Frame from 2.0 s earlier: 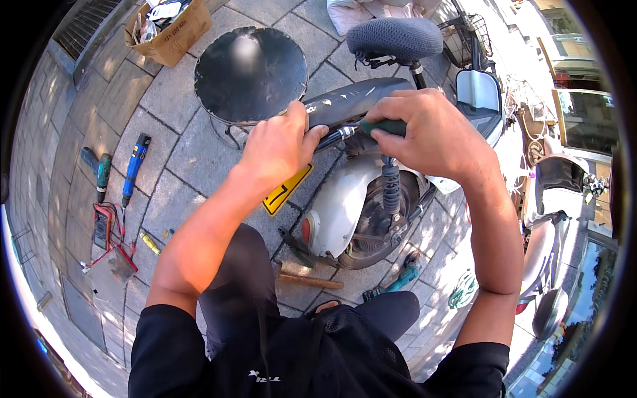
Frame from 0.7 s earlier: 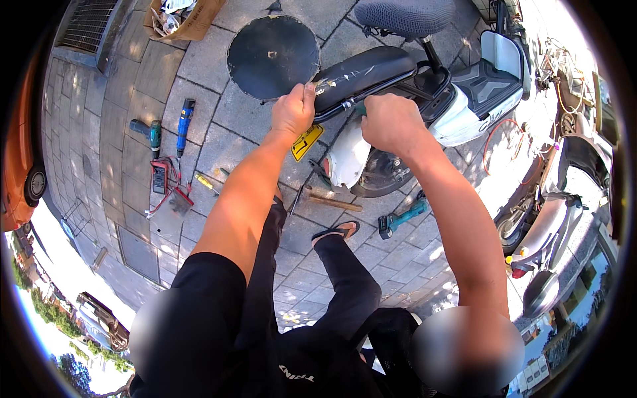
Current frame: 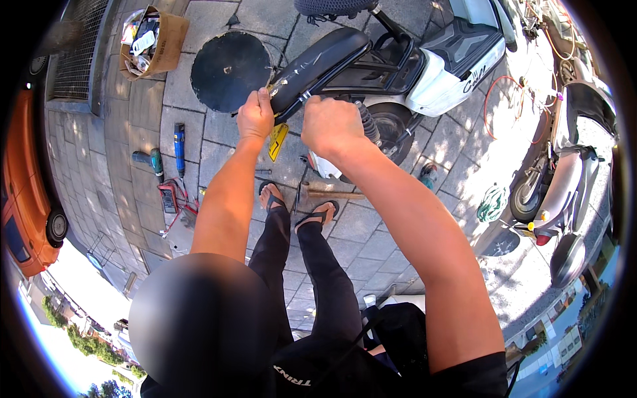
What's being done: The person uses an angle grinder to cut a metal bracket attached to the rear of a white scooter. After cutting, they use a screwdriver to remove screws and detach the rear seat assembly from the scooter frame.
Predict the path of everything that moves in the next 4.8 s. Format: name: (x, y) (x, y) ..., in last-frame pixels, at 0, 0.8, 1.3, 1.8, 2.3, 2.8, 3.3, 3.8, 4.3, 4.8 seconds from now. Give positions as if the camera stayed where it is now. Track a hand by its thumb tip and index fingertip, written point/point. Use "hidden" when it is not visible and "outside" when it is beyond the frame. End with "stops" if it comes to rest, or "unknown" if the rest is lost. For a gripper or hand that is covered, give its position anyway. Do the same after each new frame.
left hand: (265, 89)/(263, 103) (288, 108)/(275, 81) (278, 109)/(270, 87) (272, 106)/(267, 83) (278, 107)/(266, 83) (286, 112)/(269, 88) (285, 110)/(272, 87) (281, 108)/(269, 85) (282, 105)/(275, 80) (283, 107)/(276, 82)
right hand: (312, 121)/(320, 114) (282, 133)/(296, 111) (271, 116)/(277, 109) (285, 116)/(287, 119) (282, 128)/(294, 121) (261, 134)/(285, 98) (269, 135)/(284, 113) (268, 136)/(286, 126) (267, 147)/(297, 130) (266, 138)/(296, 125)

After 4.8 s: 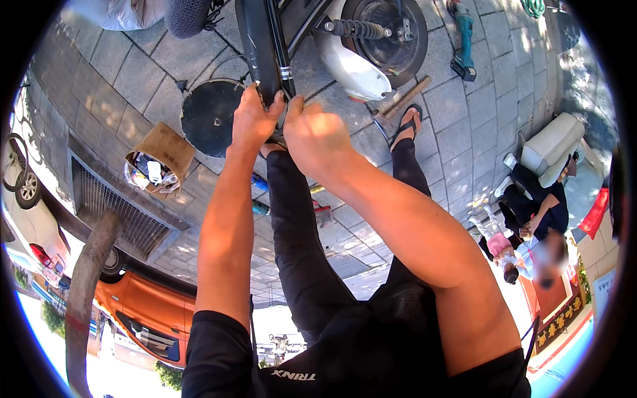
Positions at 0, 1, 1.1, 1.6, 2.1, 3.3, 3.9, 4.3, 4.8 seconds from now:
round black stool: (215, 117) (224, 121) (224, 129) (242, 159) (248, 155) (248, 155) (259, 146) (253, 169) (254, 173)
left hand: (282, 95)/(256, 86) (234, 84)/(223, 72) (236, 95)/(226, 83) (259, 128)/(241, 115) (252, 74)/(230, 66) (278, 67)/(273, 53) (245, 130)/(238, 113) (240, 169)/(240, 156) (276, 48)/(240, 10)
right hand: (296, 134)/(304, 100) (311, 135)/(309, 100) (315, 134)/(310, 100) (317, 128)/(312, 100) (303, 133)/(303, 103) (295, 140)/(305, 107) (296, 142)/(304, 110) (289, 140)/(297, 110) (293, 134)/(302, 114)

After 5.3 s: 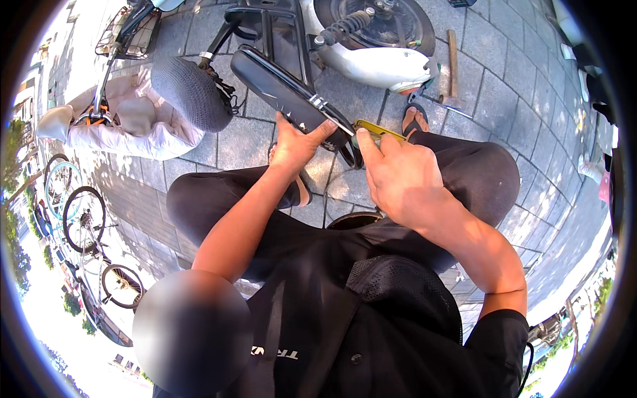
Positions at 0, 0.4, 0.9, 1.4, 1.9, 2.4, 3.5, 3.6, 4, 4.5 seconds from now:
left hand: (334, 127)/(286, 112) (339, 133)/(290, 111) (336, 133)/(306, 115) (336, 134)/(305, 118) (337, 136)/(300, 118) (340, 135)/(312, 119) (333, 135)/(308, 117) (333, 135)/(308, 117) (335, 136)/(307, 118) (333, 136)/(300, 119)

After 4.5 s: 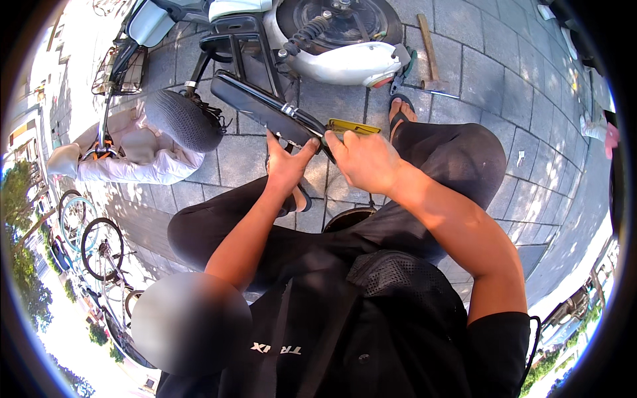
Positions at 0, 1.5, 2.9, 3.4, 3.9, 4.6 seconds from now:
green-handled screwdriver: (324, 141) (333, 152) (327, 145) (363, 173) (366, 183) hidden
left hand: (312, 139)/(283, 128) (280, 147)/(294, 135) (281, 135)/(291, 115) (269, 118)/(278, 111) (283, 121)/(273, 112) (273, 138)/(275, 133)
right hand: (349, 159)/(333, 132) (344, 169)/(342, 137) (342, 171)/(336, 140) (388, 185)/(367, 163) (384, 200)/(372, 184) (340, 188)/(337, 185)

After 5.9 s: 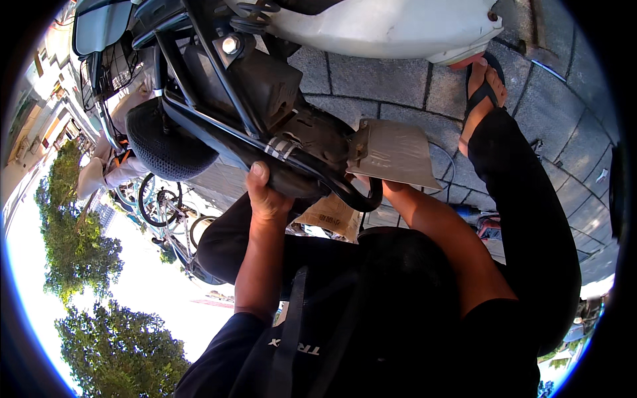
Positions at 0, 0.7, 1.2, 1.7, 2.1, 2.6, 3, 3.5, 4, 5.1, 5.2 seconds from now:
black rear seat cushion: (244, 151) (232, 147) (236, 139) (222, 158) (252, 160) (283, 209) (243, 289) (237, 221) (280, 176) hidden hidden
white scooter: (194, 20) (194, 20) (194, 20) (194, 20) (194, 20) (194, 20) (194, 20) (194, 20) (194, 20) outside outside
left hand: (254, 167)/(278, 134) (254, 121)/(240, 88) (269, 114)/(248, 86) (243, 123)/(261, 84) (280, 131)/(277, 97) (294, 146)/(325, 125) (234, 253)/(239, 230) (239, 217)/(235, 205) (281, 173)/(288, 162) (183, 125)/(205, 111) (194, 111)/(212, 100)
right hand: (348, 165)/(344, 165) (322, 157)/(343, 127) (336, 148)/(355, 121) (315, 167)/(358, 154) (339, 172)/(367, 163) (350, 214)/(360, 196) (346, 287)/(359, 256) (376, 289)/(393, 252) (417, 363)/(440, 347) (354, 140)/(370, 149) (352, 145)/(374, 158)

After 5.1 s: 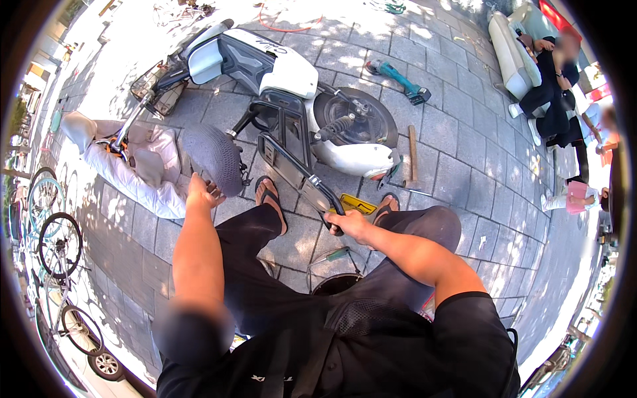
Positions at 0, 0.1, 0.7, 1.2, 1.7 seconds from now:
white scooter: (283, 111) (290, 111) (282, 107) (319, 80) (333, 54)
left hand: (198, 174)/(210, 181) (205, 174)/(216, 179) (212, 156)/(224, 150) (207, 102)/(223, 100) (270, 11)/(286, 25)
right hand: (325, 215)/(330, 225) (325, 216)/(333, 229) (326, 227)/(330, 234) (392, 159)/(392, 171) (454, 90)/(450, 100)

